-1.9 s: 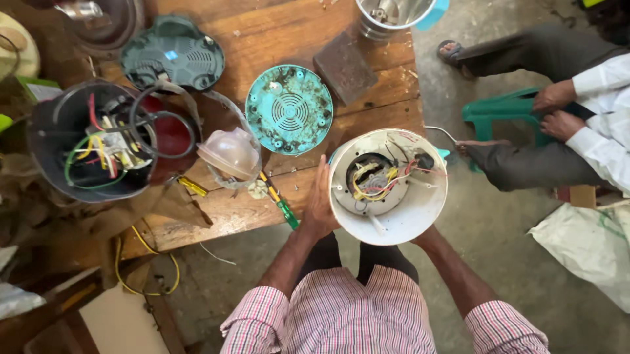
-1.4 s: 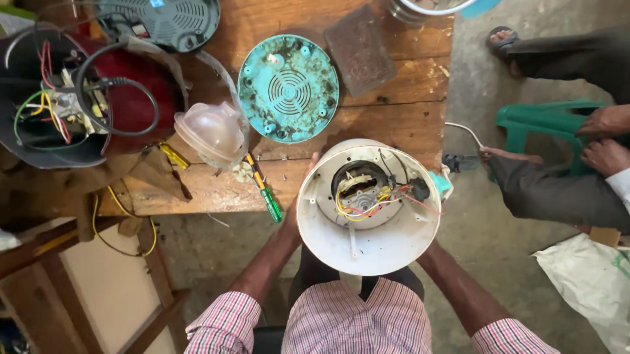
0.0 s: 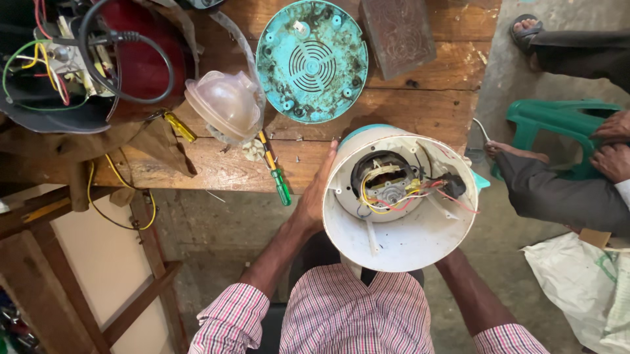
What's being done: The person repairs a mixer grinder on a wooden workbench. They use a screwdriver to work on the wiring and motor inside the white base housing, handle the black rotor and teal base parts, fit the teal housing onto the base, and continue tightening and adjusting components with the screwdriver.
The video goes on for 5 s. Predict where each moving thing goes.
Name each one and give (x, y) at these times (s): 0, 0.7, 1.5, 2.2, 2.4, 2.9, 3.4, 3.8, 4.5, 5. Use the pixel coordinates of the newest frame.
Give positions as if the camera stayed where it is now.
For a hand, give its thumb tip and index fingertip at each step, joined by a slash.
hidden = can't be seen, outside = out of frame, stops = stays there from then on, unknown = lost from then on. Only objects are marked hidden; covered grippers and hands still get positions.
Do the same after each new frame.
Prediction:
white mixer grinder base with black motor: (399, 201) (440, 188) (363, 169) (358, 182) stops
teal mixer top housing: (364, 130) (396, 157) (450, 203) (413, 180) (413, 180) (413, 180) (466, 199) (612, 220) (349, 30) (289, 18)
left hand: (360, 207)/(331, 149) (412, 229)/(387, 173) (428, 193)/(504, 171) (377, 192)/(419, 197) (386, 209)/(376, 187) (291, 209)/(281, 199) (322, 203)/(312, 183) (308, 200)/(300, 179) (290, 207)/(282, 188) (290, 216)/(282, 194)
right hand: (387, 216)/(411, 177) (430, 231)/(471, 169) (410, 180)/(466, 130) (520, 34)/(466, 55) (496, 104)/(460, 101) (390, 210)/(457, 137) (460, 237)/(559, 143) outside (350, 96)/outside (367, 86)/(384, 26)

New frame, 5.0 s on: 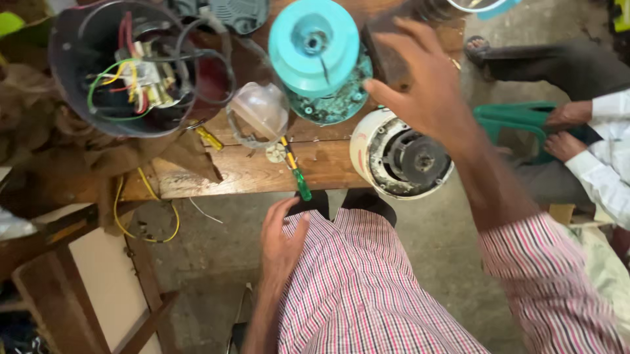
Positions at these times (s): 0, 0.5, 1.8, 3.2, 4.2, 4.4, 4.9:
white mixer grinder base with black motor: (403, 153) (401, 153) (393, 155) (385, 153) (386, 152) (386, 153) (382, 145)
left hand: (306, 216)/(295, 197) (372, 171)/(370, 143) (350, 181)/(349, 158) (362, 183)/(370, 142) (363, 180)/(373, 134) (360, 180)/(372, 131) (358, 169)/(371, 122)
right hand: (372, 90)/(384, 42) (385, 191)/(440, 137) (362, 195)/(428, 154) (399, 155)/(405, 145) (404, 154)/(407, 141) (408, 155)/(413, 143) (367, 186)/(381, 175)

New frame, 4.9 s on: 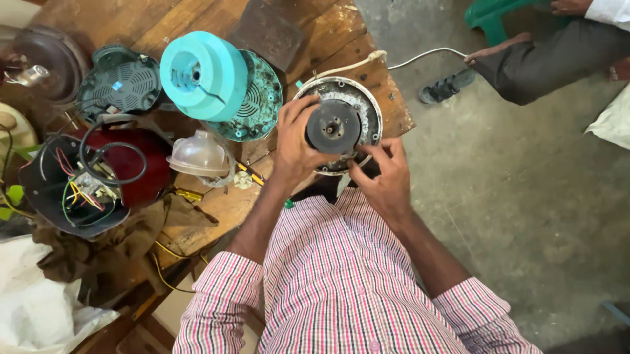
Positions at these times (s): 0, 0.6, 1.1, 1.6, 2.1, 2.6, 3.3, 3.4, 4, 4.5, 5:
white mixer grinder base with black motor: (337, 125) (341, 121) (341, 124) (339, 141) (365, 165) (455, 176) (365, 134) (358, 131) (370, 115) (373, 110) (377, 109)
left hand: (338, 154)/(323, 106) (347, 147)/(327, 103) (345, 148)/(326, 106) (344, 170)/(325, 136) (374, 196)/(358, 166) (469, 202)/(463, 175) (379, 160)/(355, 121) (382, 160)/(353, 115) (372, 184)/(331, 152) (380, 148)/(341, 121) (382, 148)/(345, 120)
right hand: (352, 167)/(361, 149) (368, 151)/(383, 133) (385, 129)/(396, 113) (368, 169)/(386, 136) (408, 209)/(419, 177) (524, 226)/(536, 206) (411, 165)/(422, 132) (408, 161)/(427, 113) (395, 147)/(369, 104) (399, 138)/(384, 99) (403, 138)/(390, 98)

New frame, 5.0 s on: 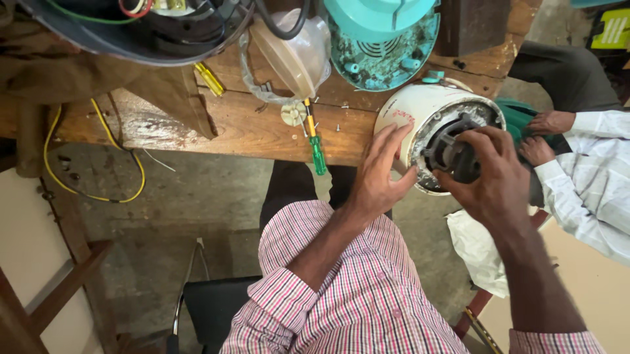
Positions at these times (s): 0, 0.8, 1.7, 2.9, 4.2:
white mixer grinder base with black motor: (441, 137) (441, 137) (446, 137) (429, 132) (440, 136)
teal mixer top housing: (380, 8) (380, 8) (380, 8) (380, 8) outside
left hand: (414, 169)/(407, 123) (403, 166)/(398, 123) (404, 157)/(403, 116) (401, 126)/(397, 112) (354, 19)/outside
right hand: (437, 175)/(462, 139) (423, 173)/(449, 137) (416, 172)/(473, 120) (419, 136)/(432, 118) (359, 233)/(356, 219)

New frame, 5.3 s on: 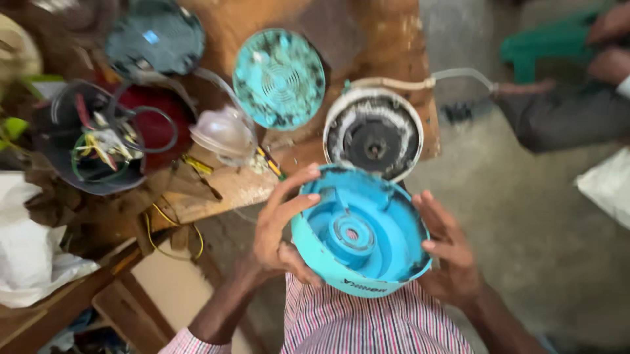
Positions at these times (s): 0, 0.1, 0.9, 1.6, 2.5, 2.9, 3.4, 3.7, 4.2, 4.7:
teal mixer top housing: (360, 231) (358, 235) (366, 228) (379, 224) (418, 204) (400, 172) (393, 169) (391, 174) stops
left hand: (318, 290)/(313, 193) (314, 309)/(307, 213) (325, 309)/(313, 230) (331, 241)/(332, 213) (374, 241)/(377, 210) (363, 202)/(367, 174) (360, 191)/(346, 174) (356, 197)/(342, 182) (354, 195)/(341, 182) (351, 196)/(342, 182)
right hand: (401, 270)/(420, 244) (399, 282)/(425, 256) (409, 276)/(423, 251) (427, 270)/(422, 221) (496, 217)/(472, 183) (466, 158)/(447, 152) (437, 163)/(436, 147) (437, 169)/(435, 151) (434, 167)/(433, 152) (432, 168)/(433, 147)

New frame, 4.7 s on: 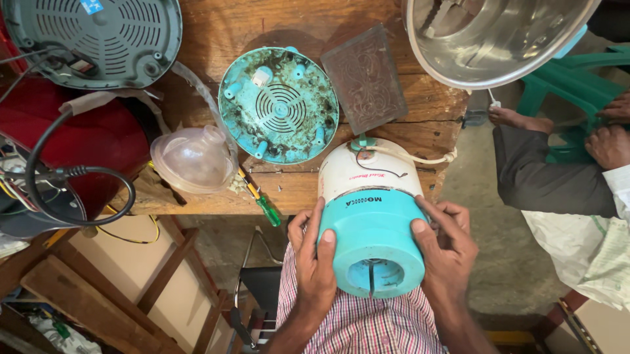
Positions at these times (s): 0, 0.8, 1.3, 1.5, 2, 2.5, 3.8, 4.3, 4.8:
white mixer grinder base with black motor: (369, 170) (369, 170) (369, 170) (369, 170) (369, 170) (374, 168) hidden (380, 116) (430, 272)
teal mixer top housing: (375, 243) (375, 236) (374, 220) (378, 212) (382, 193) (379, 190) (378, 153) (383, 154) (428, 184)
left hand: (328, 234)/(321, 204) (359, 247)/(319, 204) (353, 233)/(322, 186) (355, 212)/(325, 172) (353, 184)/(328, 138) (370, 225)/(347, 168) (358, 198)/(332, 151) (353, 198)/(335, 157) (410, 266)/(363, 168)
right hand: (415, 224)/(423, 199) (425, 210)/(421, 194) (428, 190)/(419, 173) (444, 192)/(441, 163) (410, 202)/(442, 158) (424, 216)/(441, 152) (374, 182)/(431, 133) (396, 172)/(409, 137) (474, 253)/(502, 153)

